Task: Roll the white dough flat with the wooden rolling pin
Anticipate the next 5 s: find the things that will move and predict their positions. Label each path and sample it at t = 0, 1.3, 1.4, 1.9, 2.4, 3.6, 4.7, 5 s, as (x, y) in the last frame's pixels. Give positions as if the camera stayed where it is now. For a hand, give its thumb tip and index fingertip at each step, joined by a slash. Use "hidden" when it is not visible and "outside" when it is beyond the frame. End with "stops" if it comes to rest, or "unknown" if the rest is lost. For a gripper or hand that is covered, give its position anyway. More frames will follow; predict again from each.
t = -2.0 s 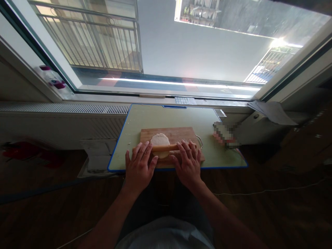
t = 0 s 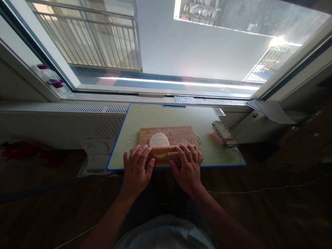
left hand: (152, 160)/(151, 148) (155, 153)/(152, 140) (155, 149)/(152, 138) (155, 149)/(153, 139) (154, 161)/(152, 148) (155, 143)/(153, 134) (153, 146)/(151, 136) (151, 156)/(150, 142)
right hand: (173, 160)/(176, 147) (170, 150)/(173, 140) (171, 146)/(173, 138) (171, 146)/(173, 139) (172, 160)/(175, 148) (171, 142)/(172, 134) (172, 146)/(174, 136) (175, 152)/(178, 139)

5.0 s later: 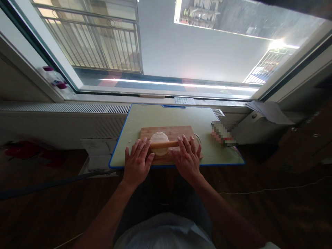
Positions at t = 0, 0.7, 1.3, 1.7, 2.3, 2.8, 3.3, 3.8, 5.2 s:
wooden rolling pin: (163, 145) (163, 140) (162, 134) (162, 131) (163, 137) (162, 142) (164, 145) (164, 149) (162, 143)
left hand: (152, 154)/(151, 141) (153, 141)/(150, 131) (153, 130)/(151, 125) (153, 125)/(153, 122) (153, 132)/(152, 128) (153, 147)/(150, 136) (152, 157)/(150, 144) (152, 156)/(150, 147) (154, 141)/(151, 133)
right hand: (175, 150)/(178, 138) (172, 139)/(176, 130) (170, 128)/(174, 124) (169, 126)/(169, 125) (170, 131)/(173, 129) (173, 143)/(176, 134) (175, 155)/(178, 142) (176, 158)/(179, 145) (171, 142)/(174, 134)

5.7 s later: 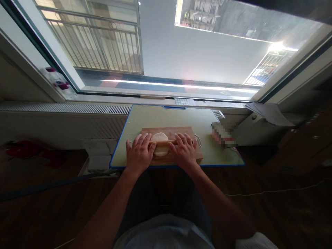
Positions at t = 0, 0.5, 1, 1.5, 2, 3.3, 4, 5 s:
wooden rolling pin: (163, 143) (164, 149) (163, 152) (163, 149) (163, 144) (163, 149) (163, 145) (162, 135)
left hand: (154, 143)/(151, 134) (153, 158)/(151, 145) (151, 165)/(149, 152) (152, 159)/(150, 146) (154, 145)/(151, 135) (152, 158)/(149, 145) (154, 147)/(150, 136) (154, 128)/(153, 126)
right hand: (170, 143)/(174, 134) (173, 158)/(178, 145) (174, 166)/(178, 151) (174, 159)/(177, 146) (171, 146)/(175, 136) (172, 159)/(176, 146) (171, 149)/(175, 138) (168, 130)/(171, 128)

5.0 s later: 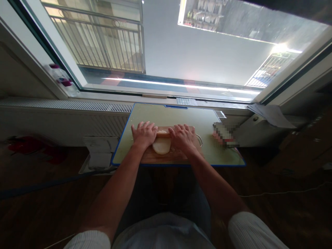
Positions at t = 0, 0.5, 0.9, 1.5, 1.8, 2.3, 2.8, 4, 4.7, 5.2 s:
wooden rolling pin: (163, 133) (163, 133) (163, 138) (163, 143) (163, 142) (163, 137) (162, 131) (161, 132) (161, 132) (161, 138)
left hand: (156, 127)/(155, 125) (155, 126)/(155, 125) (155, 132)/(154, 129) (153, 146)/(151, 135) (154, 143)/(152, 134) (154, 130)/(153, 127) (154, 124)/(154, 124) (153, 127)/(154, 125) (154, 126)/(154, 125) (153, 134)/(153, 129)
right hand: (170, 129)/(173, 127) (170, 128)/(173, 128) (171, 136)/(175, 130) (172, 150)/(176, 139) (172, 146)/(176, 136) (170, 133)/(173, 130) (169, 127)/(171, 126) (169, 128)/(172, 126) (168, 127)/(171, 128) (170, 138)/(173, 131)

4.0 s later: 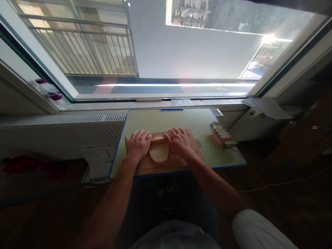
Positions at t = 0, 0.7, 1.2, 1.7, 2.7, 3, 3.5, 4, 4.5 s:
wooden rolling pin: (158, 140) (158, 139) (159, 146) (157, 137) (159, 142) (159, 144) (160, 145) (161, 146) (160, 147)
left hand: (149, 135)/(150, 132) (150, 134)/(150, 132) (150, 143)/(150, 136) (150, 130)/(149, 127) (150, 138)/(150, 135) (150, 142)/(149, 137) (150, 143)/(149, 137) (150, 147)/(149, 141) (150, 147)/(150, 140)
right hand: (165, 135)/(169, 131) (165, 134)/(168, 134) (167, 145)/(170, 136) (164, 129)/(167, 128) (166, 139)/(168, 134) (167, 143)/(170, 135) (168, 143)/(171, 136) (169, 148)/(172, 139) (169, 149)/(172, 139)

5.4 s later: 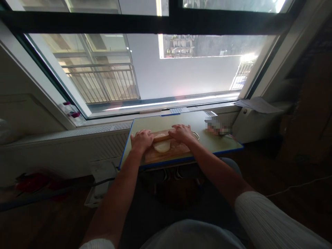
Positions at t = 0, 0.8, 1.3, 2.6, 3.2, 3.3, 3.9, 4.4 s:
wooden rolling pin: (161, 137) (164, 142) (162, 139) (164, 142) (165, 146) (165, 146) (163, 143) (163, 142)
left hand: (151, 135)/(151, 132) (152, 141)/(152, 138) (151, 136)/(152, 135) (153, 140)/(152, 138) (155, 152)/(153, 143) (155, 152)/(152, 143) (153, 141)/(152, 138) (152, 139)/(152, 137)
right hand: (170, 131)/(172, 129) (173, 136)/(175, 133) (172, 132)/(173, 134) (174, 136)/(174, 133) (177, 145)/(179, 137) (177, 145)/(179, 137) (172, 136)/(175, 132) (172, 135)/(173, 136)

